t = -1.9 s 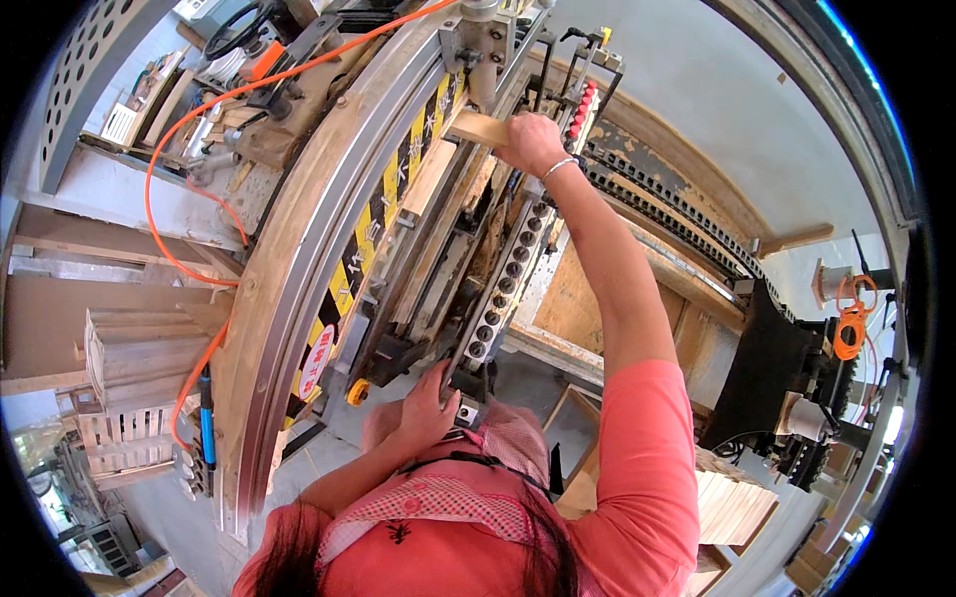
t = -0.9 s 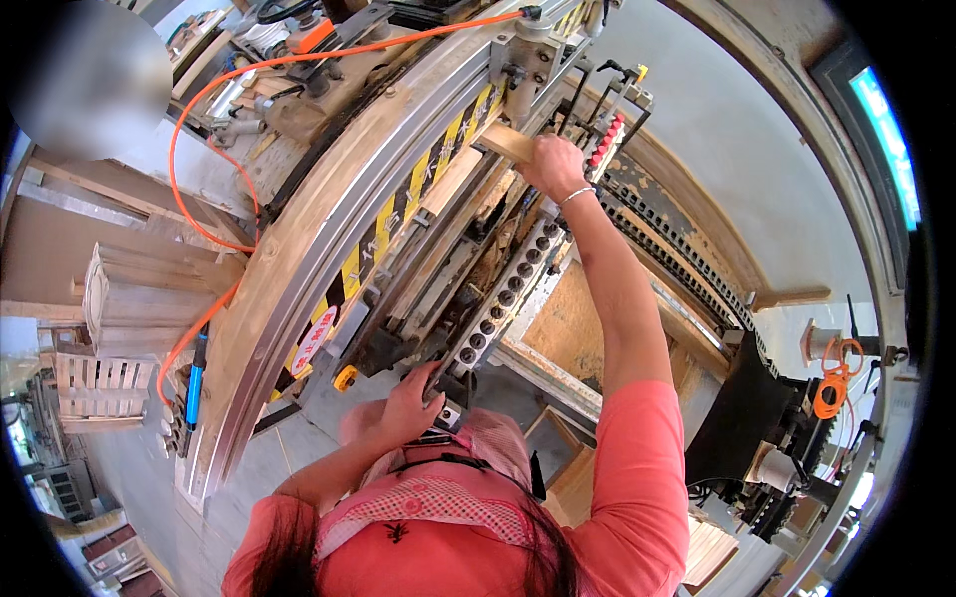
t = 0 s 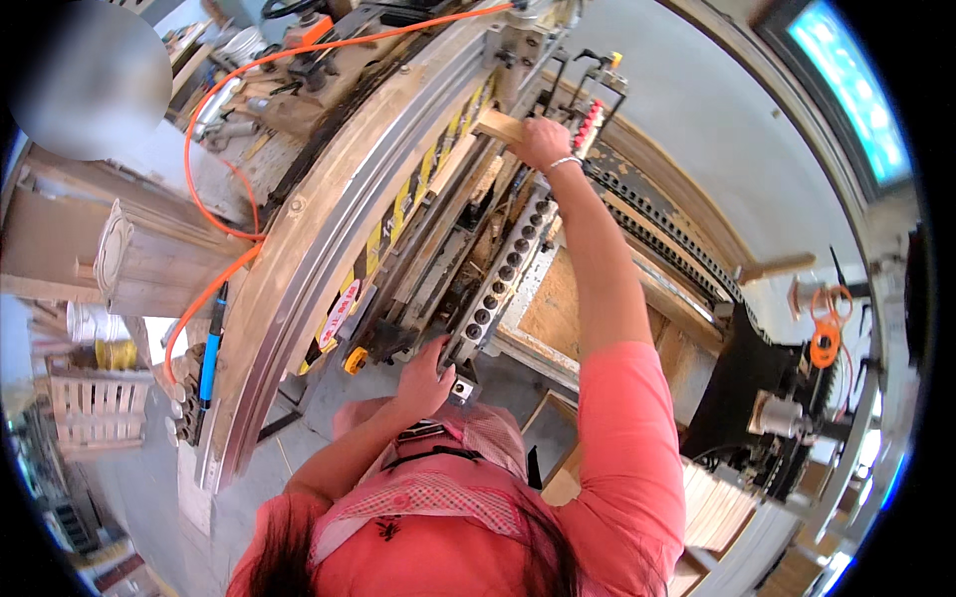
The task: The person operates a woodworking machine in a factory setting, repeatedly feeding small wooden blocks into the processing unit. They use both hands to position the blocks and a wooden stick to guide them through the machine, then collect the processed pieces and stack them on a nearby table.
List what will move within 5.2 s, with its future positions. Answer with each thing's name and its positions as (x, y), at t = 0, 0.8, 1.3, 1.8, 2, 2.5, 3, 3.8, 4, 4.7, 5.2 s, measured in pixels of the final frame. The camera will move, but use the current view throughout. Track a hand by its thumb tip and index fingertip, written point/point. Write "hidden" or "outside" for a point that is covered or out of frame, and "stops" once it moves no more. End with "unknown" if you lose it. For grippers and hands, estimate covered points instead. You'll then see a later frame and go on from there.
small wooden block: (505, 128) (526, 139) (526, 139) (526, 139) (526, 139) (526, 139) (526, 139) (531, 136) (501, 245) (447, 322) (447, 346)
small wooden block: hidden hidden (635, 580) (637, 581) (629, 534) (507, 335) (530, 208) (527, 147) (522, 234) (519, 172) (511, 133)
left hand: (451, 368)/(445, 337) (452, 335)/(451, 308) (450, 329)/(446, 300) (453, 334)/(449, 306) (452, 334)/(450, 308) (456, 356)/(450, 318) (447, 364)/(440, 329) (454, 360)/(443, 324) (480, 322)/(469, 286) (462, 320)/(455, 301) (455, 345)/(453, 332)
right hand: (513, 147)/(531, 136) (570, 536)/(575, 538) (611, 588)/(626, 591) (617, 589)/(634, 595) (604, 552)/(630, 548) (524, 354)/(506, 344) (528, 244)/(536, 234) (551, 173)/(564, 155) (537, 276)/(542, 251) (539, 212)/(550, 190) (524, 157)/(537, 141)

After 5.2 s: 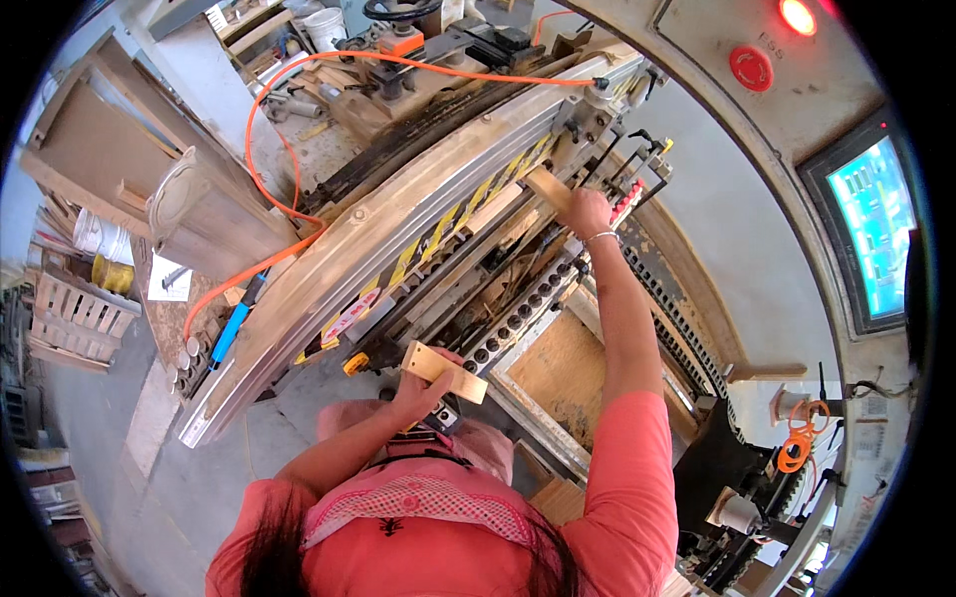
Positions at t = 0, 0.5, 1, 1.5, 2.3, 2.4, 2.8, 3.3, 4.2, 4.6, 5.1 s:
small wooden block: (444, 373) (449, 376) (452, 374) (453, 373) (362, 430) (337, 436) (235, 395) (251, 330) (241, 328) stops
small wooden block: (553, 191) (554, 190) (549, 185) (550, 186) (543, 190) (546, 192) (538, 198) (537, 207) (535, 227) stops
left hand: (450, 373)/(452, 362) (458, 383)/(457, 371) (455, 383)/(456, 370) (456, 383)/(456, 370) (398, 430)/(394, 409) (370, 434)/(361, 414) (251, 390)/(248, 380) (261, 325)/(262, 321) (273, 350)/(270, 344) (265, 341)/(261, 345) (276, 336)/(276, 344)
right hand: (559, 217)/(575, 205) (554, 212)/(577, 204) (544, 207)/(567, 198) (547, 208)/(568, 201) (551, 202)/(573, 194) (552, 202)/(576, 194) (566, 206)/(580, 188) (578, 358)/(592, 350) (591, 369)/(601, 365) (595, 343)/(602, 334) (597, 356)/(603, 347)

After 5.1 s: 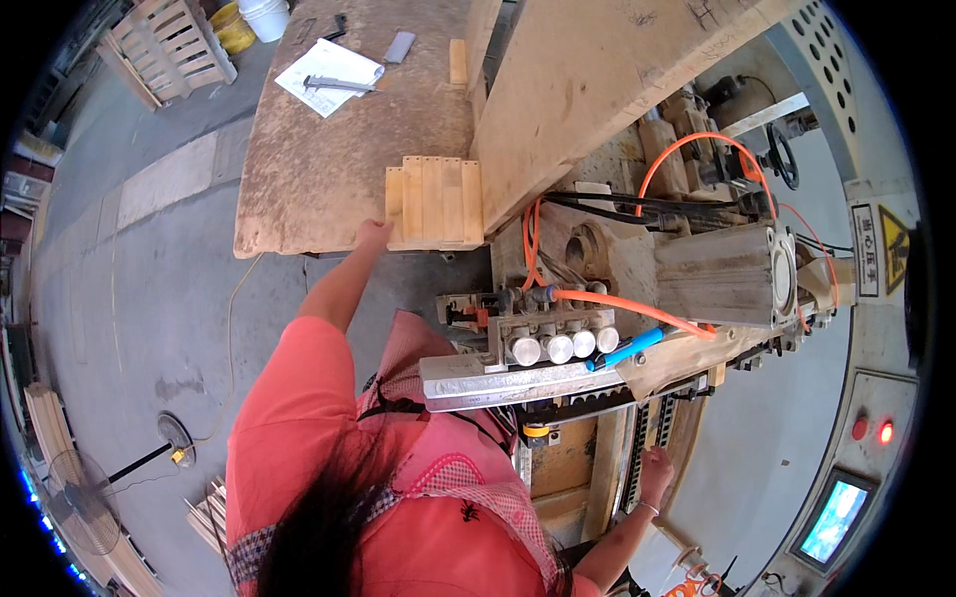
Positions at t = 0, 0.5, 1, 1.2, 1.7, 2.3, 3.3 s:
small wooden block: (717, 373) (717, 373) (730, 353) (726, 344) stops
left hand: (391, 224)/(382, 229) (384, 225)/(379, 226) (421, 320)/(422, 310) (517, 408)/(528, 393) (548, 419)/(568, 397) (543, 418)/(566, 396) (541, 417)/(564, 394)
right hand: (646, 453)/(652, 450) (639, 454)/(646, 453) (707, 368)/(721, 364) (703, 348)/(715, 346) (694, 346)/(701, 349) stops

